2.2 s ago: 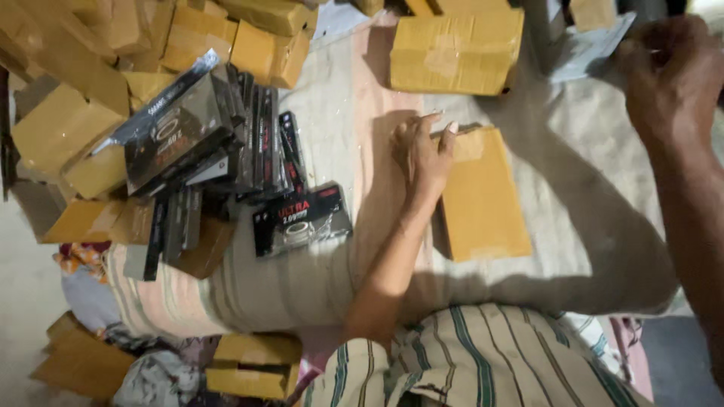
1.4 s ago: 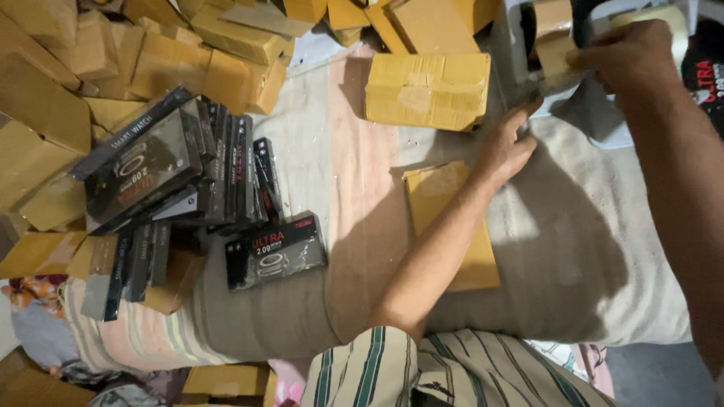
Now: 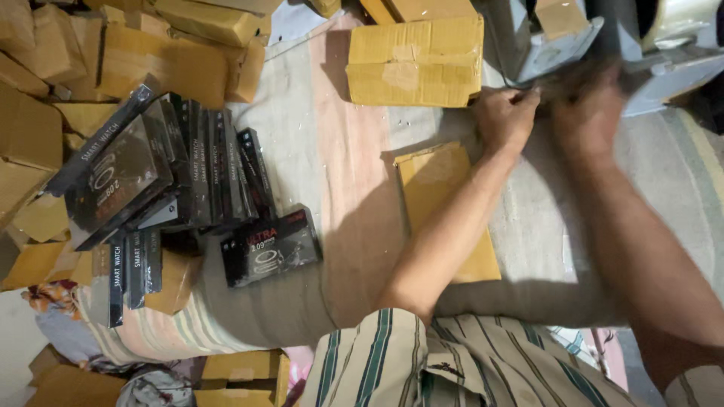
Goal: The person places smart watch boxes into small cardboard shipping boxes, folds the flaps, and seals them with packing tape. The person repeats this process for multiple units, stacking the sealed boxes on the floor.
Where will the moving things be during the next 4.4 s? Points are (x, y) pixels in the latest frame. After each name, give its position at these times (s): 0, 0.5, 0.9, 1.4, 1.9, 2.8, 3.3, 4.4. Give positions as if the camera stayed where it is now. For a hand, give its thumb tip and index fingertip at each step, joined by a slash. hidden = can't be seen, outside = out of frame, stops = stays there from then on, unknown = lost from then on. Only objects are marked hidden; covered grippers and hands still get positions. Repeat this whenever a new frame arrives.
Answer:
flat yellow cardboard shipping box: (443, 209) (443, 209) (443, 209) (443, 209) (451, 237) (434, 253) (434, 288) (430, 258)
strip of brown packing tape: (549, 93) (509, 122) (439, 142) (437, 153) (435, 171) (433, 226) (439, 266) hidden
left hand: (545, 82)/(533, 91) (489, 135)/(483, 132) (429, 154)/(421, 156) (447, 165)/(384, 140) (454, 201)/(401, 166) (447, 245)/(403, 238) (422, 256)/(407, 245) (435, 248)/(419, 201)
right hand: (577, 88)/(594, 77) (523, 127)/(548, 105) (452, 149)/(463, 127) (460, 153)/(481, 124) (452, 187)/(468, 151) (462, 220)/(502, 210) (460, 247)/(483, 230) (461, 230)/(462, 209)

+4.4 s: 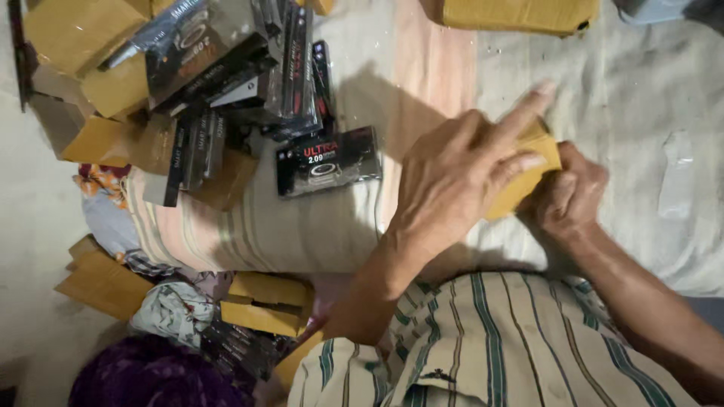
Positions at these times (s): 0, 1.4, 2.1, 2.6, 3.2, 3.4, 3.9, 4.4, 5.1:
flat yellow cardboard shipping box: (523, 170) (527, 142) (511, 140) (510, 139) (515, 132) stops
left hand: (530, 161)/(529, 101) (468, 123)/(460, 111) (492, 114)/(492, 110) (505, 204)/(493, 112) (492, 188)/(488, 130) (467, 187)/(467, 136) (460, 172)/(462, 134) (475, 111)/(468, 107) (488, 126)/(478, 98)
right hand: (548, 160)/(547, 146) (554, 118)/(577, 79) (505, 115)/(513, 108) (497, 189)/(512, 115) (497, 185)/(507, 123) (525, 176)/(535, 111) (542, 171)/(562, 108) (521, 116)/(534, 96) (516, 132)/(541, 96)

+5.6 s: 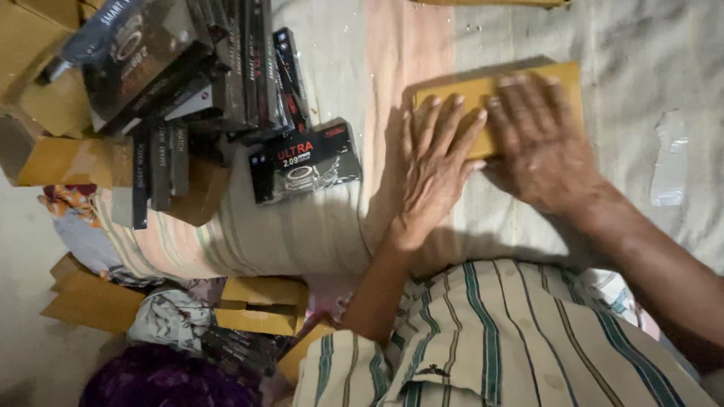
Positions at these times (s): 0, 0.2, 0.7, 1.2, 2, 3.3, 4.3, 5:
flat yellow cardboard shipping box: (496, 113) (495, 106) (500, 79) (502, 123) (512, 137) (506, 134) (501, 132) (495, 146)
left hand: (479, 166)/(477, 113) (463, 159)/(464, 113) (422, 92)/(389, 64) (471, 95)/(471, 79) (461, 117)/(454, 104) (478, 183)/(489, 148) (458, 124)/(448, 89) (460, 129)/(447, 101)
right hand: (482, 163)/(499, 95) (498, 158)/(517, 94) (590, 46)/(601, 18) (505, 102)/(513, 83) (540, 107)/(556, 88) (504, 180)/(519, 127) (519, 132)/(539, 82) (536, 133)/(589, 79)

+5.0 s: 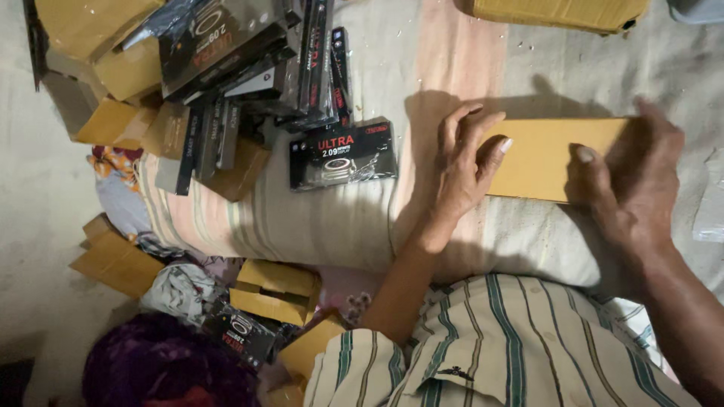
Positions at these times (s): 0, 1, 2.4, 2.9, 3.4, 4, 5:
flat yellow cardboard shipping box: (549, 158) (358, 345) (321, 347) stops
black Ultra smart watch box: (343, 155) (343, 155) (522, 139) (449, 88) (445, 94) stops
creased yellow cardboard shipping box: hidden hidden outside (584, 160) (597, 170) (552, 212) (555, 215)
left hand: (505, 142)/(496, 115) (475, 164)/(463, 110) (519, 185)/(495, 104) (481, 127)/(453, 93) (549, 197)/(530, 135) (530, 250)/(520, 226) (522, 231)/(499, 165)
right hand: (585, 154)/(647, 108) (359, 319)/(356, 308) outside outside/(703, 172) (689, 220)/outside (597, 218)/(640, 168) (595, 201)/(595, 156)

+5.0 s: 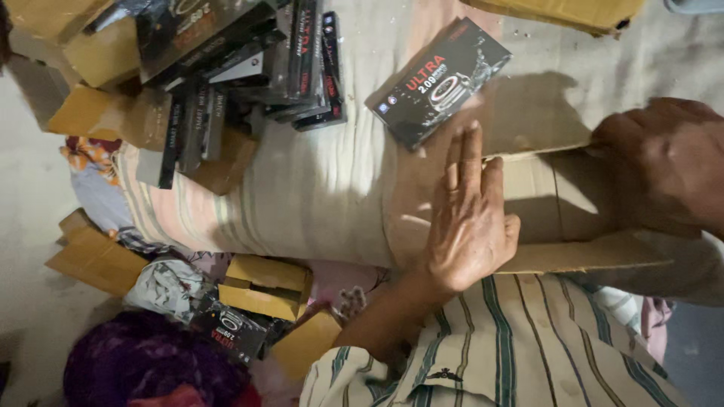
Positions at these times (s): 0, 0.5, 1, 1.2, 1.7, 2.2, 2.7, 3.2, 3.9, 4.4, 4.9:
black Ultra smart watch box: (438, 83) (429, 91) (529, 138) (590, 166) (551, 159) (542, 165) (568, 170) (582, 169) (565, 170) hidden hidden
creased yellow cardboard shipping box: (549, 206) (550, 202) (577, 206) (551, 198) (569, 160) (566, 161) (573, 175) (590, 180) (574, 177) (571, 173) (563, 173)
left hand: (516, 221)/(494, 155) (510, 216)/(492, 163) (506, 211)/(499, 162) (498, 197)/(501, 144) (478, 152)/(501, 101) (477, 158)/(498, 125) (506, 190)/(503, 174) (529, 199)/(512, 136) (518, 228)/(530, 144) (510, 165)/(513, 127) (520, 192)/(497, 136)
right hand: (588, 191)/(589, 146) (466, 116)/(401, 72) unknown

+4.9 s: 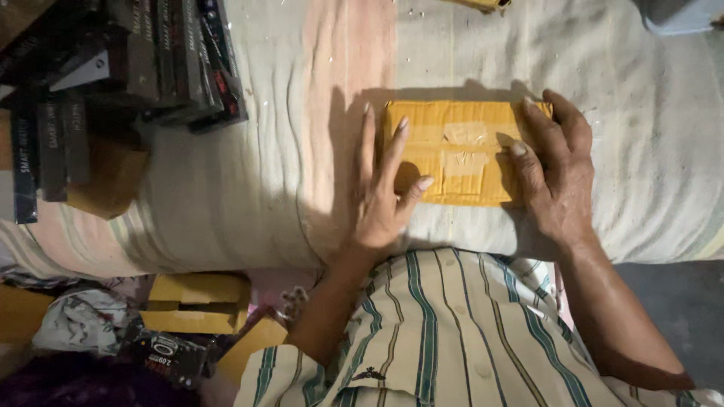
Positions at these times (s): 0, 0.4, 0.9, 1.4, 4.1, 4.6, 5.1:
creased yellow cardboard shipping box: (464, 151) (464, 134) (460, 128) (451, 137) stops
left hand: (428, 175)/(397, 120) (420, 117)/(388, 85) (453, 127)/(443, 121) (466, 176)/(455, 123) outside outside/(557, 3) outside
right hand: (513, 149)/(527, 106) (493, 157)/(543, 112) (494, 172)/(536, 121) (464, 220)/(491, 152) outside outside outside

